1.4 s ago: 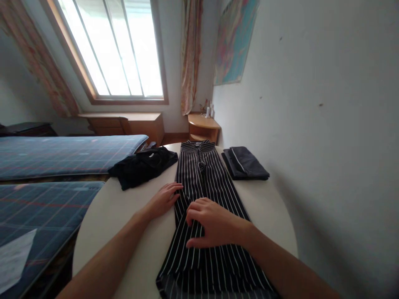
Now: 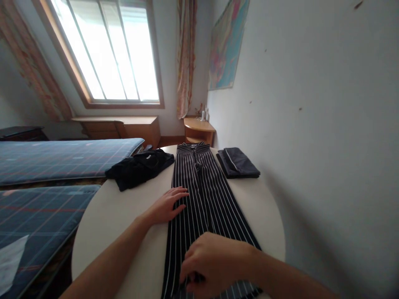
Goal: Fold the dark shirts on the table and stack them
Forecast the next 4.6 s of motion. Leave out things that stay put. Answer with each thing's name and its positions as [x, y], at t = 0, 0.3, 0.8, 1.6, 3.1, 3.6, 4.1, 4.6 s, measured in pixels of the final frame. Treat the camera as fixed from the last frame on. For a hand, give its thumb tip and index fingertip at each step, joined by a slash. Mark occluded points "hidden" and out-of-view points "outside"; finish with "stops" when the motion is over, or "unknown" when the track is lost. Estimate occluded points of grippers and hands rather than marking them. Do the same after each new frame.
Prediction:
left hand: [184, 206]/[190, 196] [196, 237]/[212, 228] [203, 242]/[212, 238] [199, 245]/[210, 247] [210, 227]/[219, 214] [205, 216]/[212, 198] [205, 218]/[213, 196] [205, 221]/[214, 197]
right hand: [191, 283]/[187, 279] [217, 218]/[211, 220] [219, 229]/[215, 230] [208, 190]/[203, 184] [205, 180]/[206, 173] [207, 162]/[206, 161] [213, 150]/[210, 151] [209, 147]/[209, 147]

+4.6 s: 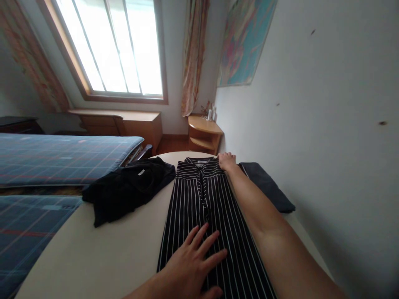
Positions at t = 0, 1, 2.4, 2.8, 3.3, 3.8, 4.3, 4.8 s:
black shirt with white stripes: [207, 224] [203, 223] [199, 228] [199, 228] [199, 228] [200, 230] [199, 223] [201, 206]
left hand: [216, 298]/[229, 252] [215, 297]/[230, 254] [206, 273]/[210, 240] outside/[207, 272] outside outside outside [164, 272]/[181, 266]
right hand: [219, 159]/[218, 158] [197, 167]/[201, 167] [196, 186]/[201, 175] [202, 240]/[204, 216] outside outside outside outside/[249, 295]

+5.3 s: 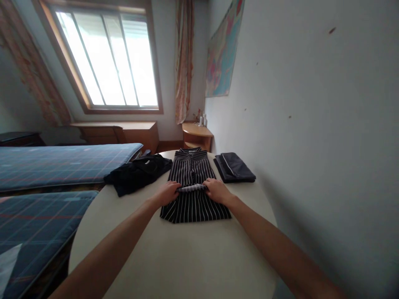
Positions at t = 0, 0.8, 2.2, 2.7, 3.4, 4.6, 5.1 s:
black shirt with white stripes: [193, 187] [196, 220] [198, 227] [198, 226] [196, 226] [195, 209] [196, 235]
left hand: [176, 193]/[181, 191] [168, 241]/[170, 239] [167, 224]/[168, 222] [167, 238]/[168, 225] [171, 237]/[171, 229] [179, 182]/[182, 177] [175, 211]/[175, 206]
right hand: [207, 189]/[204, 187] [217, 234]/[213, 230] [223, 224]/[225, 225] [224, 230]/[224, 223] [221, 230]/[221, 226] [209, 181]/[208, 179] [208, 209]/[208, 204]

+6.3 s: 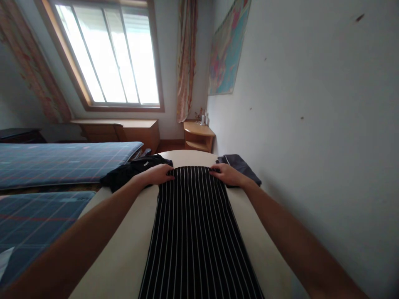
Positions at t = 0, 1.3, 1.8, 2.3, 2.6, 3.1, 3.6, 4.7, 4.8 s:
black shirt with white stripes: [195, 226] [196, 227] [180, 223] [181, 225] [183, 222] [185, 220] [183, 218] [190, 222] [190, 222]
left hand: [175, 179]/[172, 180] [201, 222]/[199, 201] [186, 217]/[189, 199] [199, 234]/[197, 208] [191, 206]/[182, 191] [192, 203]/[186, 189] [209, 241]/[209, 217] [203, 258]/[210, 223] [204, 262]/[211, 224]
right hand: [209, 173]/[207, 175] [192, 189]/[190, 181] [203, 199]/[213, 201] [193, 199]/[195, 190] [203, 194]/[207, 184] [203, 192]/[208, 183] [205, 192]/[209, 183] [220, 190]/[226, 194] [220, 191]/[226, 194]

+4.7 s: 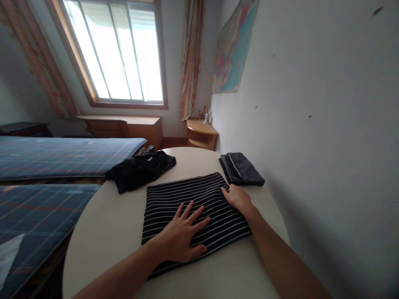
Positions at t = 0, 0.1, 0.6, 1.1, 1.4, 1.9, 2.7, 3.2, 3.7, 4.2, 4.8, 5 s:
black shirt with white stripes: [192, 218] [192, 218] [193, 219] [196, 216] [194, 214] [188, 217] [196, 218] [195, 217] [194, 217] [183, 226] [191, 219] [195, 198]
left hand: [205, 252]/[212, 219] [206, 255]/[213, 219] [197, 232]/[203, 211] [177, 199]/[180, 193] [156, 191]/[156, 186] [162, 191]/[164, 188] [171, 195]/[174, 187] [194, 195]/[193, 182] [206, 232]/[209, 206] [151, 181]/[152, 186] [159, 187]/[157, 191] [167, 191]/[163, 193]
right hand: [223, 188]/[228, 191] [223, 188]/[228, 192] [225, 186]/[227, 187] [224, 178]/[226, 177] [220, 168]/[222, 167] [192, 168]/[195, 169] [221, 177]/[223, 179] [220, 179]/[222, 178] [218, 170]/[219, 168] [178, 178]/[176, 180] [165, 223]/[162, 217] [181, 218]/[176, 209]

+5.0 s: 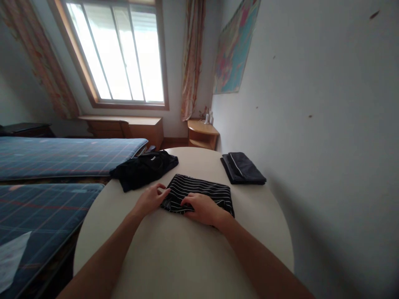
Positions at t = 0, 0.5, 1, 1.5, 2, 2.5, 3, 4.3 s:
black shirt with white stripes: [198, 196] [198, 197] [198, 199] [197, 200] [197, 201] [197, 205] [203, 229] [206, 228]
left hand: [170, 190]/[167, 191] [170, 191]/[167, 189] [169, 188]/[169, 185] [201, 213]/[208, 209] [200, 219]/[209, 212] [196, 206]/[201, 204] [180, 193]/[177, 191] [175, 194]/[180, 194]
right hand: [185, 215]/[180, 207] [182, 212]/[179, 209] [222, 207]/[218, 201] [221, 206]/[219, 205] [224, 211]/[223, 213] [205, 216]/[204, 216] [206, 215]/[195, 210] [214, 210]/[203, 203]

